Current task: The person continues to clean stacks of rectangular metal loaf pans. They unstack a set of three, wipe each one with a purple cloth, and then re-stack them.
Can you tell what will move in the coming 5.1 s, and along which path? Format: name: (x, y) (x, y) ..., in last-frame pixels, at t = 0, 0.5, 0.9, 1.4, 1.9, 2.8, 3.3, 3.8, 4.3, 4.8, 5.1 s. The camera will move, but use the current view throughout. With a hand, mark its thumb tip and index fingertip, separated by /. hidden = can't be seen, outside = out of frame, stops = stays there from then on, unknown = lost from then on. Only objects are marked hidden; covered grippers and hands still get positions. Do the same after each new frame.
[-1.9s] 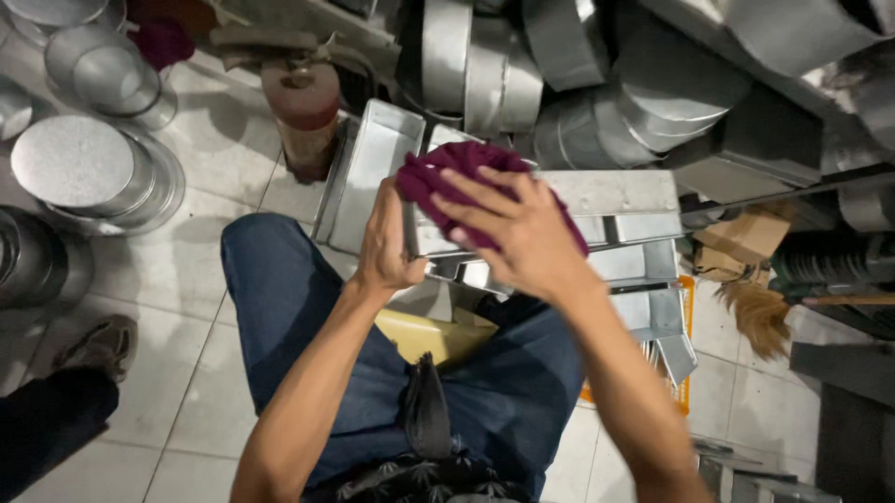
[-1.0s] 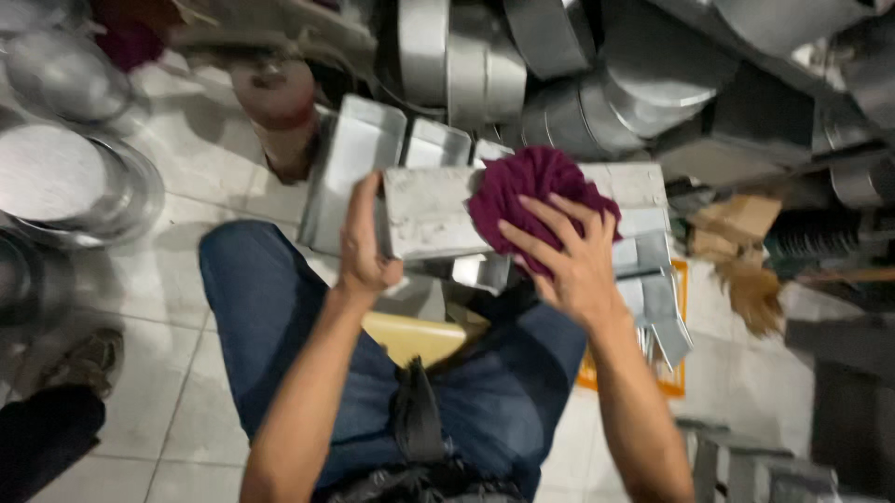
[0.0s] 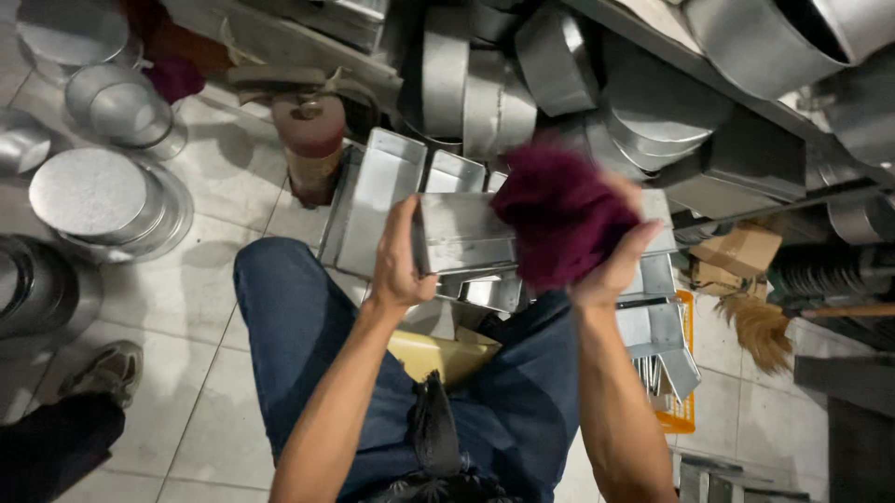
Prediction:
set of three joined metal loaf pans: (543, 231) (538, 238) (544, 239) (545, 237) (550, 235) (557, 243) (543, 235) (551, 244) (544, 239) (538, 231) (577, 202)
purple cloth: (559, 214) (521, 214) (608, 209) (616, 202) (640, 221) (655, 235) (666, 211) (517, 222) (616, 206) (612, 274) (689, 266)
left hand: (433, 273)/(424, 209) (431, 273)/(418, 212) (441, 269)/(431, 208) (433, 271)/(416, 206) (435, 266)/(421, 205) (442, 271)/(419, 203) (435, 268)/(414, 202) (440, 263)/(422, 206) (432, 269)/(413, 209) (424, 272)/(404, 207) (386, 245)/(374, 190)
right hand: (601, 238)/(551, 205) (527, 245)/(506, 213) (592, 236)/(584, 212) (615, 229)/(605, 199) (628, 255)/(628, 244) (652, 260)/(659, 252) (686, 248)/(690, 216) (521, 280)/(500, 234) (625, 230)/(621, 198) (610, 265)/(618, 272) (708, 251)/(715, 250)

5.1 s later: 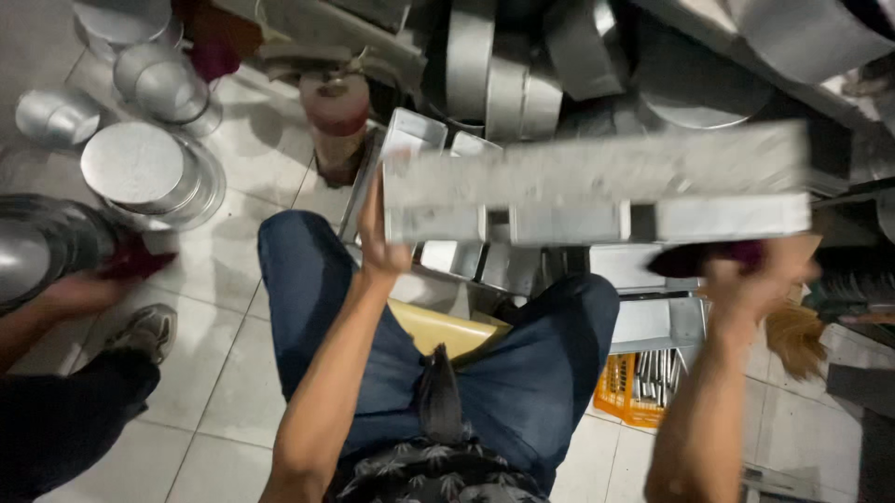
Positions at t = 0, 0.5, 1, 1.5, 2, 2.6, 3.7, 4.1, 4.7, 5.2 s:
set of three joined metal loaf pans: (594, 189) (591, 176) (553, 192) (559, 198) (559, 201) (516, 239) (481, 201) (465, 211) (466, 203) (465, 187)
purple cloth: (710, 258) (591, 132) (534, 200) (427, 182) (678, 198) (708, 326) (603, 245) (573, 241) (568, 239) (648, 216)
left hand: (403, 225)/(394, 172) (481, 277)/(430, 164) (436, 226)/(419, 155) (428, 228)/(421, 173) (443, 246)/(418, 167) (529, 393)/(527, 334) (532, 303)/(548, 303) (524, 300)/(543, 308) (516, 303)/(545, 295) (467, 244)/(470, 227)
right hand: (731, 243)/(739, 242) (587, 174)/(562, 148) (545, 243)/(537, 206) (456, 244)/(425, 173) (687, 229)/(693, 182) (838, 308)/(725, 263) (589, 206)/(571, 222) (559, 205)/(562, 199) (564, 211)/(570, 202) (693, 217)/(701, 198)

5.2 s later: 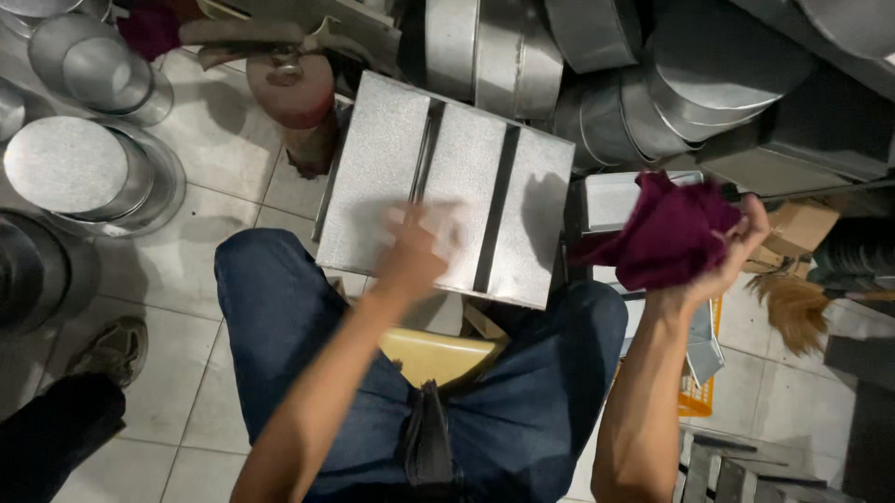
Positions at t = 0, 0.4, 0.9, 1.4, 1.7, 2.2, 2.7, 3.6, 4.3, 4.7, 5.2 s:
purple cloth: (668, 233) (530, 145) (513, 174) (537, 156) (530, 175) (518, 211) (515, 171) (560, 148) (385, 102) (416, 230) (450, 178)
left hand: (454, 257)/(457, 237) (369, 201)/(336, 176) (365, 192)/(336, 175) (373, 199)/(341, 176) (376, 198)/(343, 179) (375, 199)/(345, 182) (371, 203)/(342, 186) (371, 205)/(343, 186) (385, 216)/(343, 177) (387, 223)/(347, 187) (387, 212)/(346, 183)
right hand: (726, 241)/(736, 215) (501, 182)/(520, 143) (508, 228)/(497, 193) (534, 175)/(536, 140) (512, 207)/(516, 170) (499, 225)/(506, 210) (512, 184)/(523, 182) (553, 167)/(557, 148) (376, 124)/(372, 102) (444, 244)/(442, 237) (447, 205)/(455, 176)

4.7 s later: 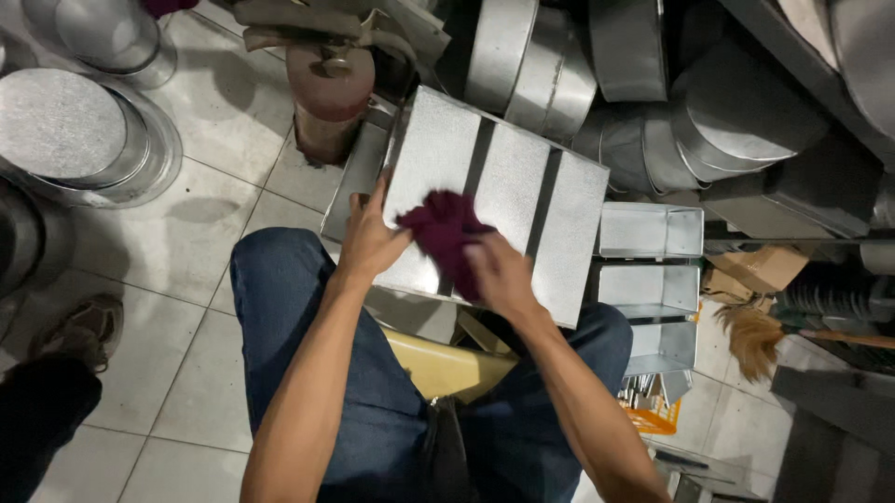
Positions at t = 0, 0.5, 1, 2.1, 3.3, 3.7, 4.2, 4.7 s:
purple cloth: (450, 238) (487, 188) (483, 203) (517, 183) (491, 212) (483, 235) (497, 217) (478, 249)
right hand: (478, 256)/(475, 247) (480, 215)/(491, 187) (477, 240)/(464, 202) (533, 169)/(549, 132) (470, 299)/(471, 292) (464, 287)/(457, 272) (480, 206)/(481, 189) (478, 314)/(477, 312)

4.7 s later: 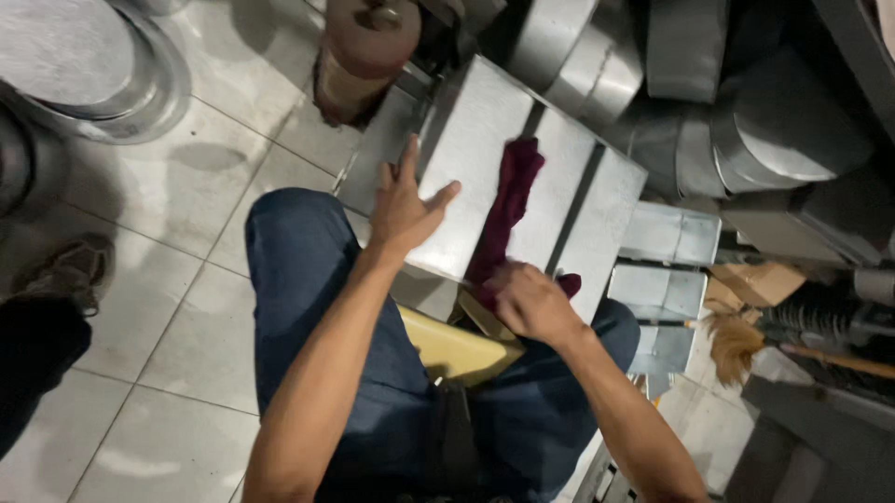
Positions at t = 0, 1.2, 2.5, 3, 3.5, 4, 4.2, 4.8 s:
purple cloth: (506, 231) (588, 209) (546, 266) (527, 263) (675, 303) (513, 146) (521, 120) (489, 86)
left hand: (458, 190)/(410, 145) (457, 196)/(405, 151) (456, 192)/(428, 159) (452, 189)/(419, 161) (451, 192)/(422, 164) (439, 191)/(422, 151) (447, 187)/(421, 154) (434, 191)/(417, 166)
right hand: (500, 297)/(497, 295) (550, 180)/(605, 180) (506, 327)/(507, 287) (461, 302)/(453, 270) (706, 307)/(713, 294) (463, 178)/(486, 124) (490, 126)/(513, 78) (458, 101)/(462, 64)

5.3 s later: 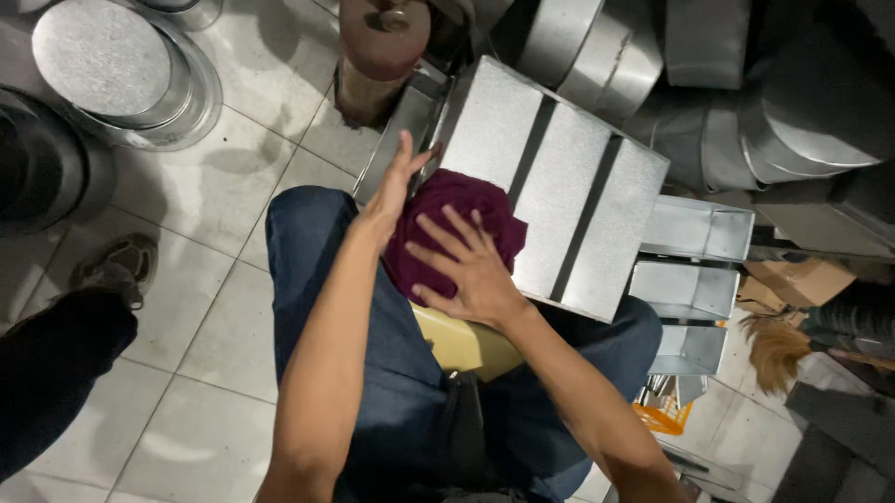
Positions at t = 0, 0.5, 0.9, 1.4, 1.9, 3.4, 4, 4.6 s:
set of three joined metal loaf pans: (543, 193) (533, 199) (525, 195) (538, 188) (548, 201) (564, 209) stops
purple cloth: (453, 235) (516, 110) (470, 216) (478, 198) (486, 139) (493, 209) (478, 195) (467, 190)
left hand: (398, 142)/(411, 159) (391, 136)/(427, 163) (433, 147)/(429, 144) (487, 178)/(468, 137) (476, 103)/(453, 110) (487, 298)/(495, 258) (533, 186)/(501, 152) (520, 176)/(492, 149)
right hand: (420, 292)/(409, 252) (490, 105)/(508, 66) (446, 263)/(450, 212) (531, 181)/(556, 148) (537, 181)/(557, 151) (561, 194)/(563, 157) (546, 198)/(570, 156) (554, 199)/(562, 158)

